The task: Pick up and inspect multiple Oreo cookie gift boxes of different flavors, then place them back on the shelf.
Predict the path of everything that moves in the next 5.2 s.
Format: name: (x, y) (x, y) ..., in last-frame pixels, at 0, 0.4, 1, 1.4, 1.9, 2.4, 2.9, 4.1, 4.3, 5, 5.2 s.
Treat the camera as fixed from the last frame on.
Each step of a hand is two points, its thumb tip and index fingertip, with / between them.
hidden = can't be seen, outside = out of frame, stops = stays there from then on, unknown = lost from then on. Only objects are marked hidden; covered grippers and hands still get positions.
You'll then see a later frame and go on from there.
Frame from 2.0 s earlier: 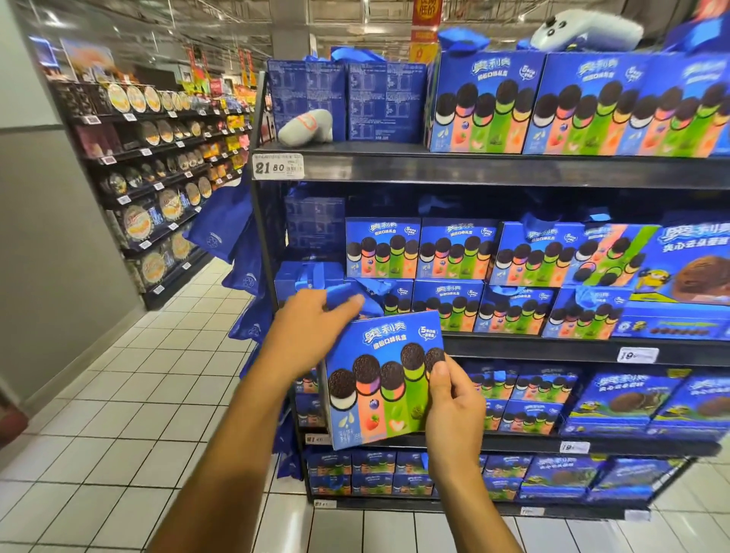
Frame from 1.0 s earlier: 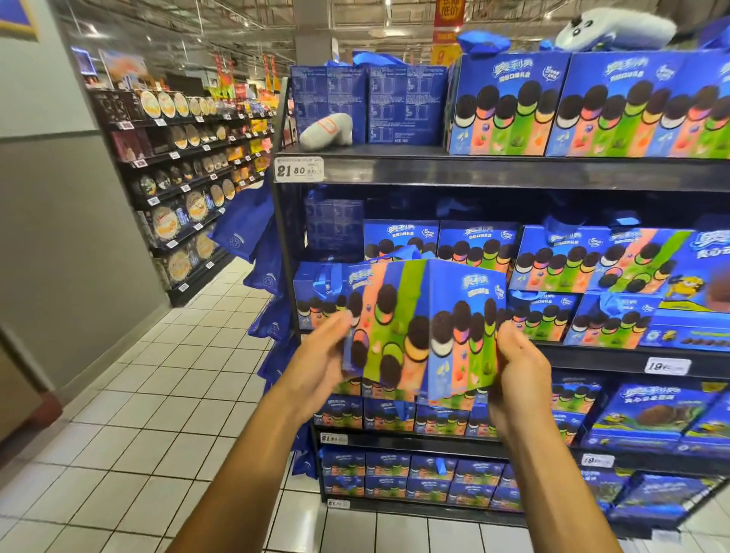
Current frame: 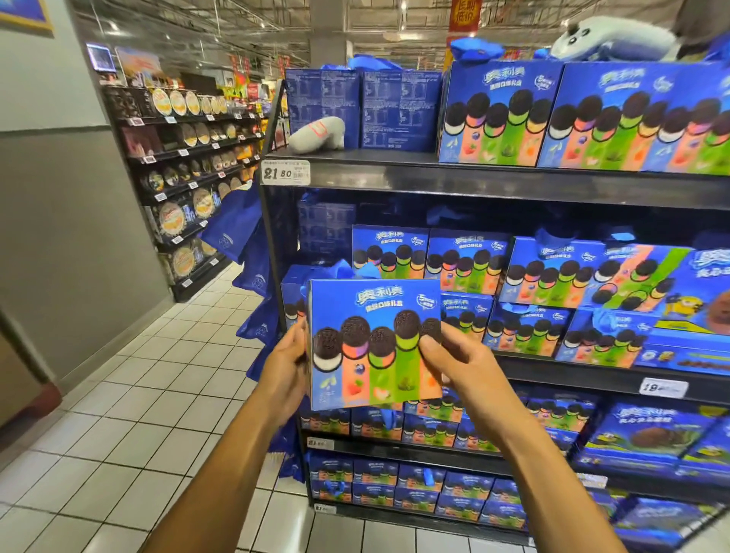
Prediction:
blue Oreo gift box with ribbon handle: (375, 341) (380, 338) (348, 200) (369, 90) (383, 109) (392, 113) (396, 112) (396, 112) (395, 111) (393, 118) (393, 118)
left hand: (312, 330)/(321, 321) (302, 321)/(312, 316) (288, 193)/(283, 160) (317, 83)/(323, 61) (338, 102)/(342, 85) (349, 108)/(340, 90) (359, 127)/(347, 104) (359, 122)/(360, 114) (354, 124)/(352, 110) (307, 136)/(316, 123) (283, 148)/(292, 135)
right hand: (420, 342)/(407, 324) (405, 348)/(403, 347) (380, 199)/(373, 204) (389, 92)/(385, 91) (401, 103)/(402, 93) (411, 115)/(433, 108) (418, 117)/(440, 112) (424, 124)/(431, 140) (421, 127)/(426, 145) (406, 158)/(410, 156) (401, 165)/(406, 157)

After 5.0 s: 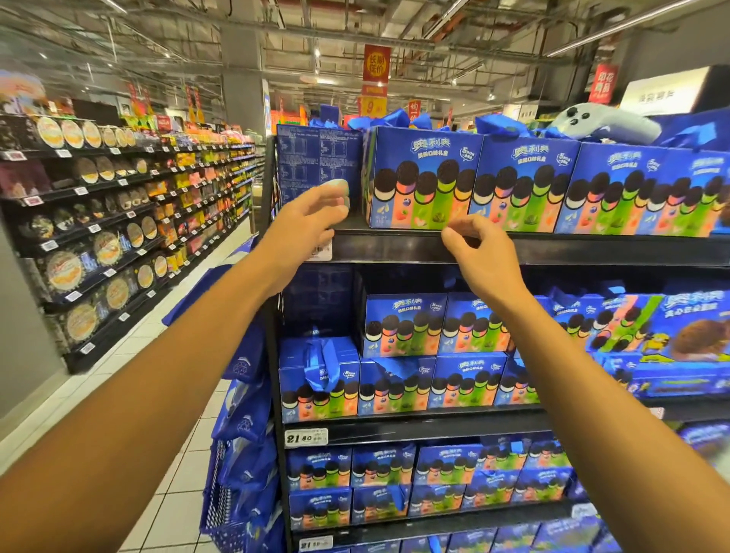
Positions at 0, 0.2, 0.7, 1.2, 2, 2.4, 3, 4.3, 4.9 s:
blue Oreo gift box with ribbon handle: (569, 317) (569, 317) (569, 317) (569, 317) (569, 317) (569, 317) (563, 324) (575, 379) (537, 403)
left hand: (341, 211)/(345, 195) (313, 225)/(317, 208) (321, 286)/(328, 267) (287, 382)/(297, 372) (382, 463)/(390, 452) (508, 399)/(496, 375) (549, 344)/(510, 316) (538, 389)/(519, 362) (454, 412)/(474, 402)
right hand: (444, 231)/(443, 227) (438, 238)/(438, 228) (441, 280)/(436, 257) (398, 354)/(394, 334) (491, 462)/(492, 435) (588, 402)/(592, 375) (577, 333)/(588, 316) (643, 386)/(621, 363) (607, 440)/(584, 395)

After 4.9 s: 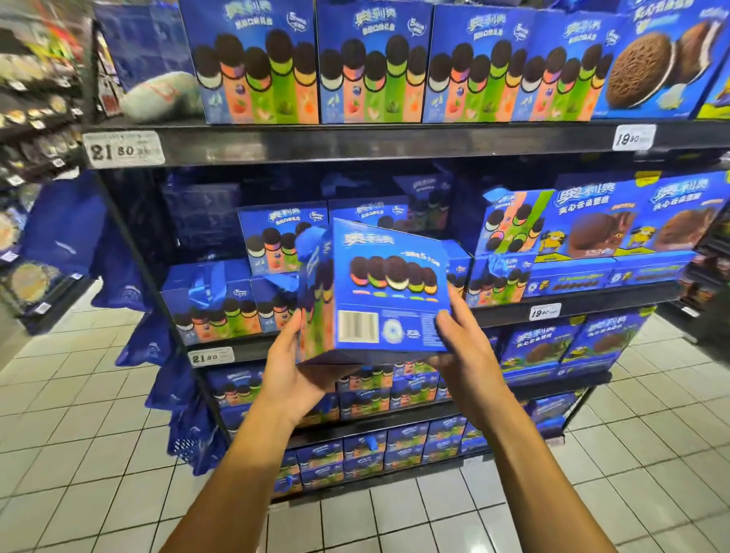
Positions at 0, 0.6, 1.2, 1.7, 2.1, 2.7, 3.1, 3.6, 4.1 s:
blue Oreo gift box with ribbon handle: (376, 292) (407, 294) (444, 286) (451, 292) (452, 294) (422, 283) (433, 292) (399, 280) (387, 291)
left hand: (306, 310)/(334, 301) (362, 344)/(372, 333) (384, 310)/(406, 305) (422, 297)/(403, 293) (431, 293)/(397, 280) (410, 304)/(403, 285) (415, 318)/(393, 287) (380, 276)/(383, 271) (324, 250)/(368, 264)
right hand: (429, 316)/(429, 282) (460, 313)/(474, 269) (496, 300)/(500, 265) (516, 285)/(489, 270) (478, 289)/(457, 283) (465, 291)/(439, 285) (456, 299)/(425, 306) (431, 299)/(412, 302) (432, 287)/(407, 293)

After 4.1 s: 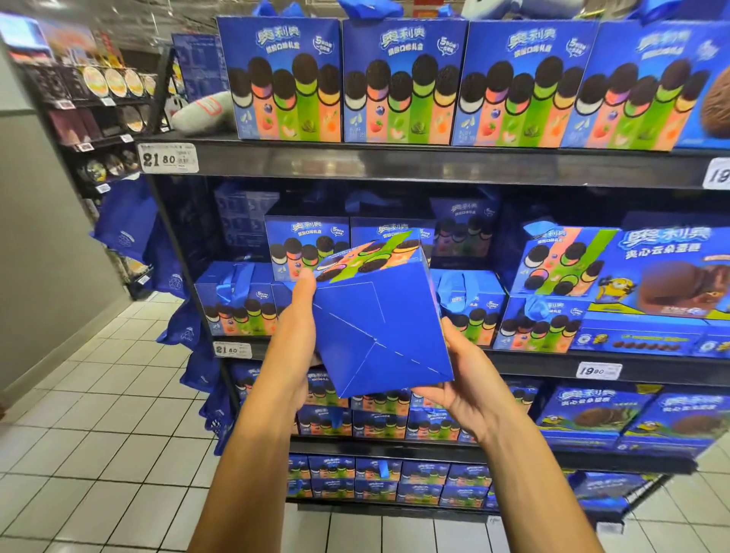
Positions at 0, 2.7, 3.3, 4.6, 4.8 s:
blue Oreo gift box with ribbon handle: (376, 319) (402, 302) (398, 303) stops
left hand: (310, 269)/(353, 289) (371, 367)/(351, 311) (334, 323)/(341, 301) (340, 328)/(353, 313) (329, 319)/(359, 314)
right hand: (435, 322)/(409, 324) (464, 279)/(450, 264) (455, 289)/(430, 286) (451, 315)/(439, 307) (436, 323)/(430, 303)

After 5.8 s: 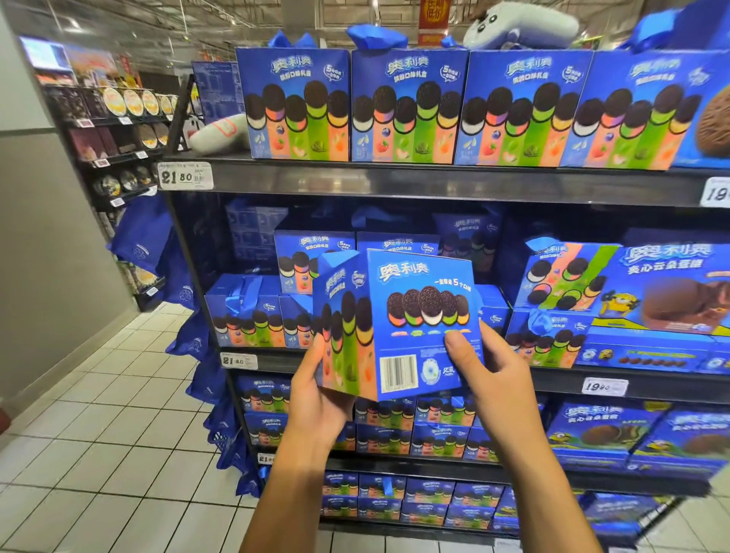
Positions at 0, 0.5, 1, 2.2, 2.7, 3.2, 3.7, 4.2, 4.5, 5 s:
blue Oreo gift box with ribbon handle: (399, 325) (400, 323) (432, 322) (423, 313) (406, 301) (411, 312) (397, 291) (420, 303) (399, 319) (371, 311)
left hand: (326, 337)/(347, 320) (363, 327)/(351, 305) (361, 326)/(361, 300) (373, 319)/(389, 308) (338, 316)/(358, 312) (362, 325)/(378, 315) (347, 318)/(371, 314) (351, 309)/(361, 305) (375, 313)/(374, 297) (323, 310)/(345, 305)
right hand: (448, 334)/(448, 312) (453, 332)/(449, 301) (480, 333)/(456, 323) (470, 324)/(460, 314) (467, 306)/(467, 284) (467, 268)/(457, 274) (439, 299)/(436, 275) (433, 319)/(443, 289) (412, 332)/(436, 294) (425, 319)/(430, 302)

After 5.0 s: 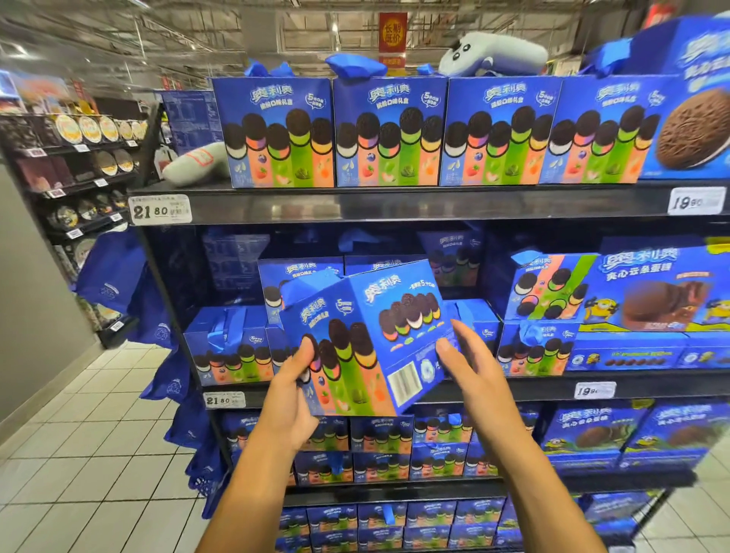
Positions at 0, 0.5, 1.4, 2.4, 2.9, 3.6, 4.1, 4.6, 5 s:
blue Oreo gift box with ribbon handle: (371, 340) (353, 343) (380, 350) (499, 305) (496, 295) (486, 291) (484, 286) stops
left hand: (322, 344)/(342, 335) (319, 347)/(339, 340) (358, 381)/(344, 330) (470, 334)/(457, 299) (467, 313)/(459, 287) (443, 307)/(427, 292) (445, 298)/(430, 311) (481, 322)/(482, 326) (532, 337)/(538, 336)
right hand: (428, 344)/(429, 325) (426, 347)/(437, 317) (413, 399)/(422, 358) (515, 333)/(511, 308) (502, 311)/(504, 286) (505, 308)/(517, 297) (502, 297)/(515, 309) (561, 304)/(562, 308) (715, 342)/(717, 330)

